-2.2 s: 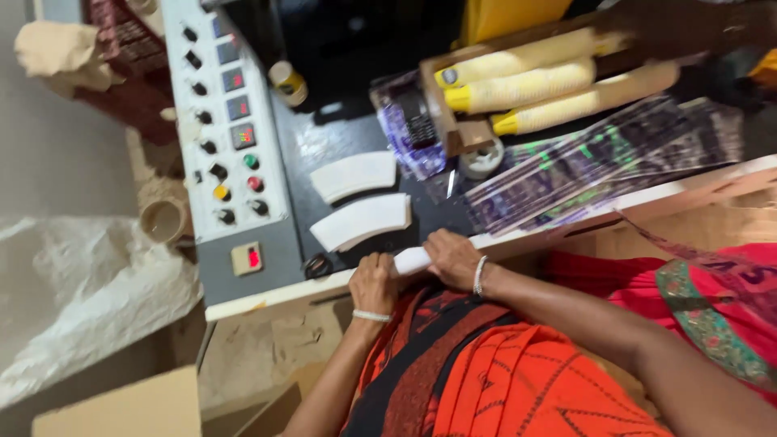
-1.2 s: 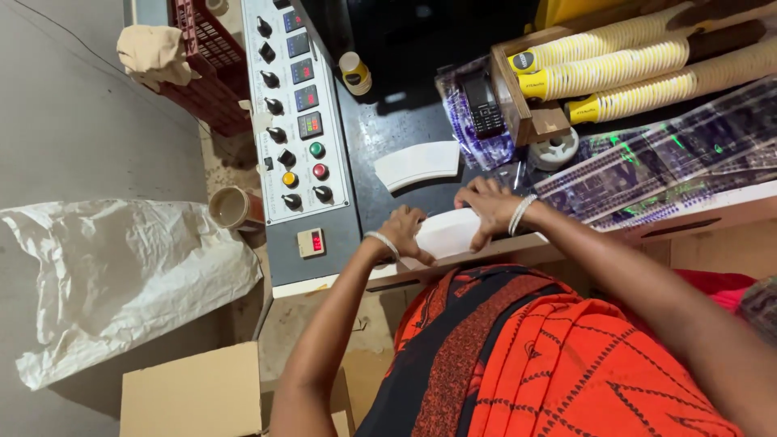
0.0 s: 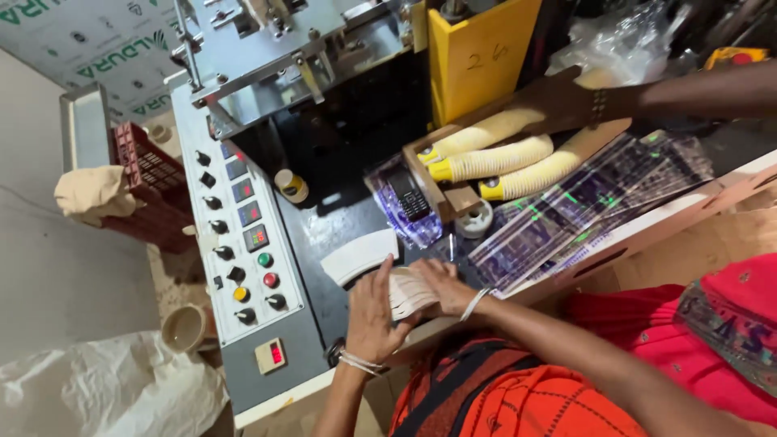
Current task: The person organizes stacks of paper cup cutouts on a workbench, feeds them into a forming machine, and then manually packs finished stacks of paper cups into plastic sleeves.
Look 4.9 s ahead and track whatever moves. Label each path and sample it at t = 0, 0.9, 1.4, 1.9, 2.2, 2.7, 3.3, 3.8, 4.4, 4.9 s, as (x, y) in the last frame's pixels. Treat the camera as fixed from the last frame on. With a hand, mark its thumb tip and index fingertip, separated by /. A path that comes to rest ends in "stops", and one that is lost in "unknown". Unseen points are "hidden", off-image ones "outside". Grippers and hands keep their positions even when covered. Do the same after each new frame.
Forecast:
thick stack of white paper cup cutouts: (409, 293) (384, 306) (389, 298) (386, 301) (376, 307) (405, 301) (412, 300) (414, 301) (402, 309) (404, 295)
left hand: (419, 316)/(383, 258) (395, 318)/(356, 272) unknown
right hand: (424, 313)/(411, 273) (412, 315)/(387, 277) (417, 318)/(399, 279) (422, 312)/(401, 270) (399, 325)/(371, 281) (445, 313)/(422, 276) (484, 249)/(495, 208) outside (435, 322)/(403, 281) (433, 292)/(423, 237)

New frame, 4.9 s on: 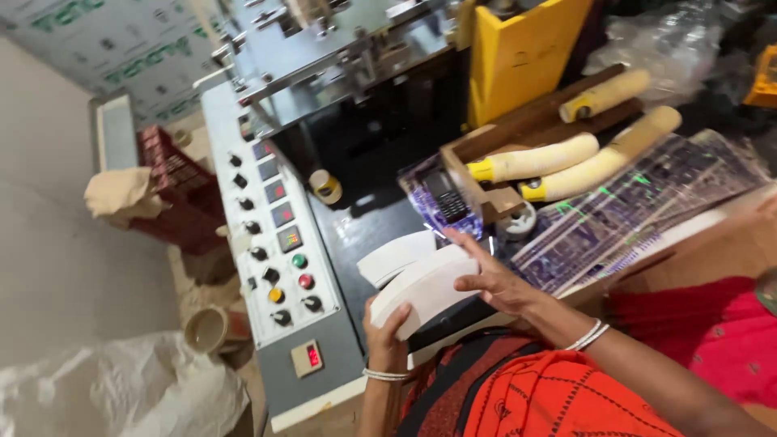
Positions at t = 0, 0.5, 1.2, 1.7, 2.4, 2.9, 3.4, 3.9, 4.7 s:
thick stack of white paper cup cutouts: (425, 289) (411, 273) (328, 228) (405, 350) (430, 298) (444, 294) (383, 224) (366, 230) (366, 230)
second stack of white paper cup cutouts: (395, 256) (395, 256) (395, 256) (395, 256) (395, 256) (395, 256) (395, 256) (397, 261) (412, 263)
left hand: (405, 308)/(389, 292) (426, 299)/(380, 267) (343, 242)/(304, 251) (309, 335)/(361, 287) (418, 328)/(395, 250) (429, 323)/(413, 276) (369, 231)/(367, 240) (399, 291)/(373, 258) (399, 281)/(391, 253)
right hand: (455, 284)/(444, 234) (443, 276)/(437, 216) (388, 375)/(385, 268) (444, 342)/(419, 286) (455, 309)/(445, 260) (487, 302)/(466, 263) (408, 214)/(419, 201) (442, 278)/(426, 232) (437, 274)/(428, 241)

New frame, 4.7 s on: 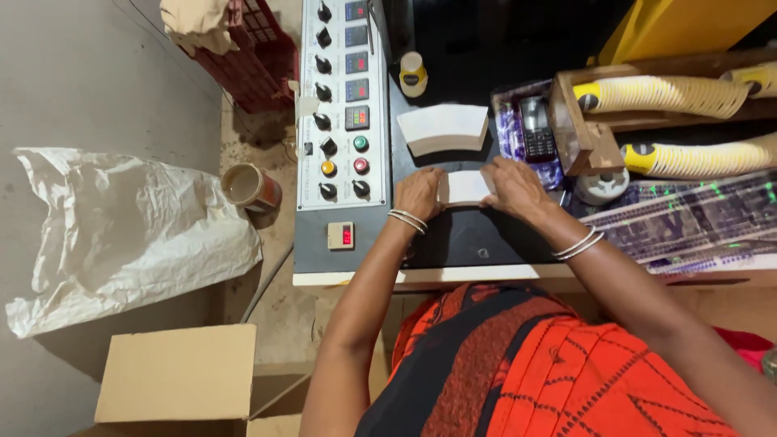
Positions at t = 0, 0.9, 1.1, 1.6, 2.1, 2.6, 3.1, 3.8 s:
second stack of white paper cup cutouts: (466, 187) (452, 189) (452, 189) (452, 189) (452, 189) (456, 196) (448, 200) (448, 200)
thin bunch of white paper cup cutouts: hidden (485, 276) (487, 277) (484, 277) (472, 251) (458, 256) stops
left hand: (441, 203)/(443, 172) (454, 280)/(454, 256) (453, 282)/(454, 255) (449, 273)/(453, 261) (454, 260)/(447, 219) (437, 215)/(437, 180) (466, 297)/(462, 265) (438, 258)/(440, 259)
right hand: (482, 207)/(486, 171) (500, 282)/(498, 242) (500, 285)/(500, 245) (499, 277)/(505, 258) (482, 254)/(487, 211) (473, 212)/(475, 172) (504, 283)/(505, 243) (489, 269)/(494, 255)

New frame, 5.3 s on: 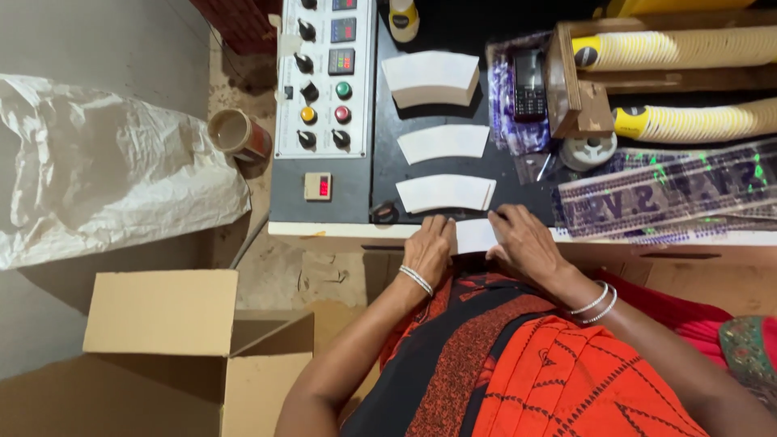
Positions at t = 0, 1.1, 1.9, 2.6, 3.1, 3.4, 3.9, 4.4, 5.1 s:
second stack of white paper cup cutouts: (443, 142) (443, 142) (455, 146) (487, 232) (471, 207) (444, 185) (460, 175) (440, 159) (448, 165)
left hand: (444, 248)/(450, 221) (423, 183)/(415, 142) (429, 148)/(436, 132) (447, 240)/(456, 211) (439, 203)/(443, 198) (425, 211)/(427, 165) (442, 200)/(437, 163) (449, 190)/(442, 136) (443, 184)/(413, 131)
right hand: (491, 254)/(493, 212) (459, 191)/(469, 156) (478, 167)/(479, 141) (496, 244)/(503, 208) (490, 210)/(496, 201) (460, 207)/(464, 170) (473, 205)/(475, 161) (484, 168)/(458, 145) (488, 185)/(477, 157)

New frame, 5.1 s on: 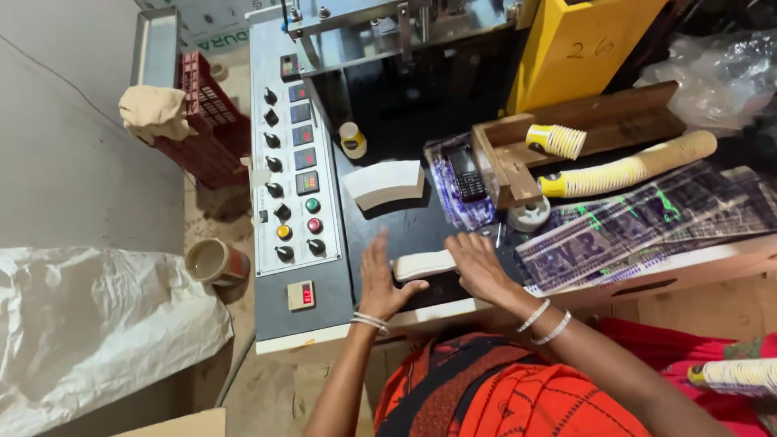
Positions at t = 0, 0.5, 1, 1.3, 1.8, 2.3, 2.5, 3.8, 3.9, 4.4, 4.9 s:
thick stack of white paper cup cutouts: (385, 183) (385, 183) (385, 183) (385, 183) (385, 183) (385, 183) (385, 183) (401, 188) (403, 191) (409, 211) (417, 241)
second stack of white paper cup cutouts: (424, 263) (429, 230) (342, 152) (391, 238) (389, 174) (428, 251) (427, 251) hidden hidden hidden hidden
left hand: (423, 279)/(386, 238) (417, 247)/(394, 243) (344, 175)/(324, 182) (357, 258)/(361, 232) (426, 239)/(382, 211) (399, 271)/(385, 243) (407, 271)/(400, 254) (396, 208)/(404, 220) (404, 198)/(416, 206) (402, 218)/(416, 220) (416, 281)/(397, 200)
right hand: (462, 269)/(446, 247) (439, 229)/(442, 202) (375, 257)/(385, 203) (420, 250)/(401, 213) (399, 179)/(409, 165) (445, 262)/(439, 244) (437, 260)/(429, 242) (402, 150)/(409, 162) (393, 168)/(410, 179) (411, 216)/(414, 202) (443, 274)/(428, 216)

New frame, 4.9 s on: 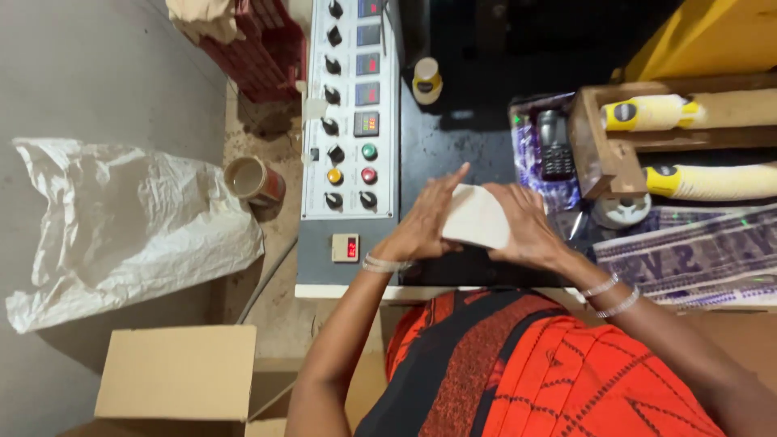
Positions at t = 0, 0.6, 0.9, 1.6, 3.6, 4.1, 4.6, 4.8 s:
thick stack of white paper cup cutouts: (474, 216) (497, 229) (515, 247) (456, 226) hidden hidden (151, 70) (153, 72)
left hand: (462, 257)/(461, 167) (469, 257)/(473, 186) (483, 263)/(469, 200) (440, 320)/(375, 248) unknown
right hand: (492, 254)/(489, 189) (499, 257)/(506, 193) (501, 265)/(505, 206) (485, 252)/(491, 195) (281, 129)/(282, 129) (264, 147)/(262, 137) (196, 74)/(207, 58) (190, 52)/(195, 47)

